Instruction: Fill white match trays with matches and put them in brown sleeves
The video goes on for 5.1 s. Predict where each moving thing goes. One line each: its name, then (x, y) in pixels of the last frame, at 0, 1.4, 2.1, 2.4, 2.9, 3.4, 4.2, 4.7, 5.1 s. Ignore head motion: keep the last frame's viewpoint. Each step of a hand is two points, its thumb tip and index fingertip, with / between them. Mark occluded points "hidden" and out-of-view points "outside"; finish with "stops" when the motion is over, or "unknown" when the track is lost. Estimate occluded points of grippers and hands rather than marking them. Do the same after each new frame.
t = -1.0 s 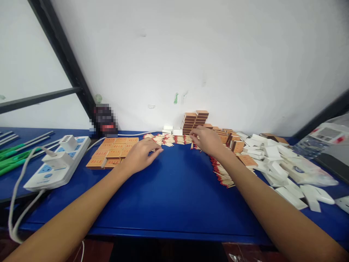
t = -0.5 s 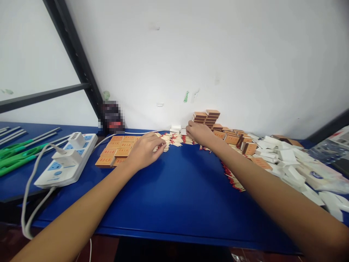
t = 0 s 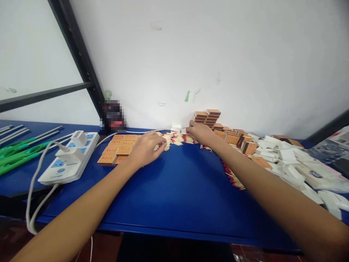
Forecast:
white match tray: (184, 131) (154, 130) (176, 163) (179, 166) (177, 161) stops
small bunch of red-tipped matches: hidden hidden (184, 152) (186, 152) (184, 153) (178, 163) stops
left hand: (165, 143)/(165, 145) (152, 135)/(151, 128) (173, 167)/(175, 161) (176, 173)/(176, 164) (176, 168)/(174, 162) stops
right hand: (188, 133)/(189, 134) (157, 153)/(158, 153) (188, 152)/(190, 152) (190, 153)/(191, 155) (189, 152)/(190, 155) (183, 159)/(182, 161) (182, 160)/(182, 162) stops

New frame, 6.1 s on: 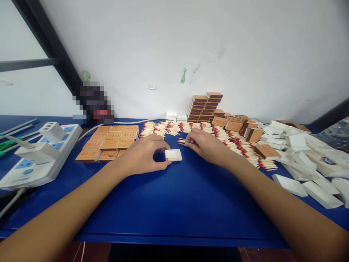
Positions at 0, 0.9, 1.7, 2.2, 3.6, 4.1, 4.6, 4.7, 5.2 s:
white match tray: (173, 155) (173, 153) (172, 153) (172, 151) (172, 153) (169, 152) (172, 153) (171, 152) (166, 149)
left hand: (169, 162)/(170, 154) (168, 159)/(170, 152) (168, 158)/(169, 152) (167, 158)/(169, 151) (167, 158)/(169, 153) (168, 158)/(167, 153) (167, 159)/(169, 153) (167, 158)/(168, 153) (163, 153)/(162, 147)
right hand: (188, 143)/(187, 146) (177, 149)/(178, 151) (186, 143)/(185, 144) (181, 144)/(181, 146) (186, 142)/(187, 144) (174, 151)/(174, 153) (187, 138)/(187, 141) (187, 138)/(187, 141) (173, 147)/(172, 149)

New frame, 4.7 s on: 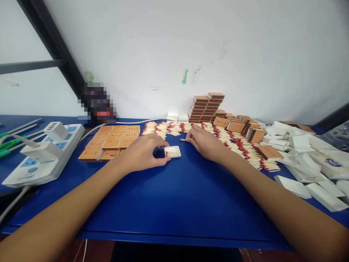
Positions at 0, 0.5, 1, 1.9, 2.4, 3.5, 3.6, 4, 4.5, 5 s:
white match tray: (172, 151) (167, 148) (156, 133) (146, 126) (147, 127) (153, 135) (155, 136) (153, 134) (149, 129) (148, 127)
red-tipped match: hidden hidden hidden hidden hidden hidden hidden hidden (154, 146) (146, 152)
left hand: (168, 158)/(169, 152) (164, 153)/(164, 147) (151, 139)/(152, 132) (144, 131)/(143, 124) (142, 132)/(142, 126) (148, 140)/(150, 134) (150, 141)/(152, 135) (149, 140)/(150, 133) (145, 133)/(145, 126) (144, 132)/(143, 124)
right hand: (188, 138)/(188, 141) (174, 146)/(173, 149) (165, 147)/(165, 148) (160, 144)/(159, 145) (151, 142)/(151, 143) (167, 130)/(167, 131) (167, 130)/(168, 130) (164, 133)/(163, 134) (160, 145)/(162, 145) (155, 143)/(148, 145)

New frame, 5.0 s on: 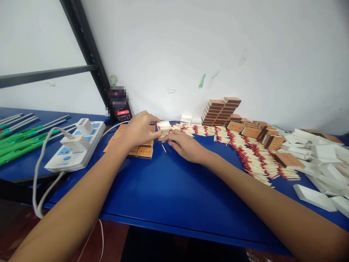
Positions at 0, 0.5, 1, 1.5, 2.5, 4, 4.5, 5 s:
white match tray: (164, 126) (164, 125) (164, 125) (164, 125) (167, 130) (171, 133) (166, 129) (166, 129)
left hand: (161, 131)/(160, 123) (161, 129)/(160, 124) (161, 129)/(161, 124) (161, 129)/(161, 124) (163, 135)/(164, 128) (165, 137)/(167, 130) (164, 133)/(162, 124) (164, 135)/(164, 126)
right hand: (171, 142)/(163, 143) (166, 144)/(162, 144) (165, 146)/(166, 148) (167, 140)/(167, 143) (178, 135)/(177, 137) (181, 130)/(179, 132) (178, 140)/(177, 140) (177, 140)/(177, 142)

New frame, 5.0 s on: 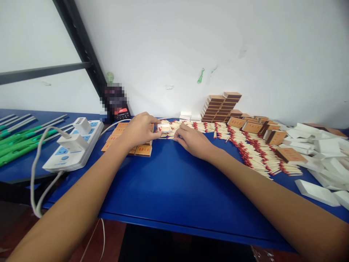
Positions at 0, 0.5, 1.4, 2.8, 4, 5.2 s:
white match tray: (164, 127) (164, 128) (164, 130) (170, 133) (165, 128) (165, 127)
left hand: (162, 133)/(162, 124) (162, 133)/(160, 126) (161, 134)/(160, 129) (164, 137)/(166, 130) (161, 131)/(162, 124) (161, 131)/(161, 123)

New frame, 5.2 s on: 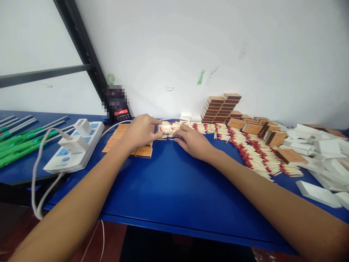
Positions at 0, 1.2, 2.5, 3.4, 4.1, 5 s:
left hand: (162, 132)/(161, 124) (162, 129)/(162, 123) (166, 137)/(166, 129) (158, 129)/(158, 124) (164, 138)/(164, 130) (161, 132)/(159, 125)
right hand: (176, 139)/(173, 139) (174, 132)/(172, 133) (173, 131)/(172, 131) (168, 140)/(163, 140) (175, 130)/(174, 130) (177, 137)/(176, 137)

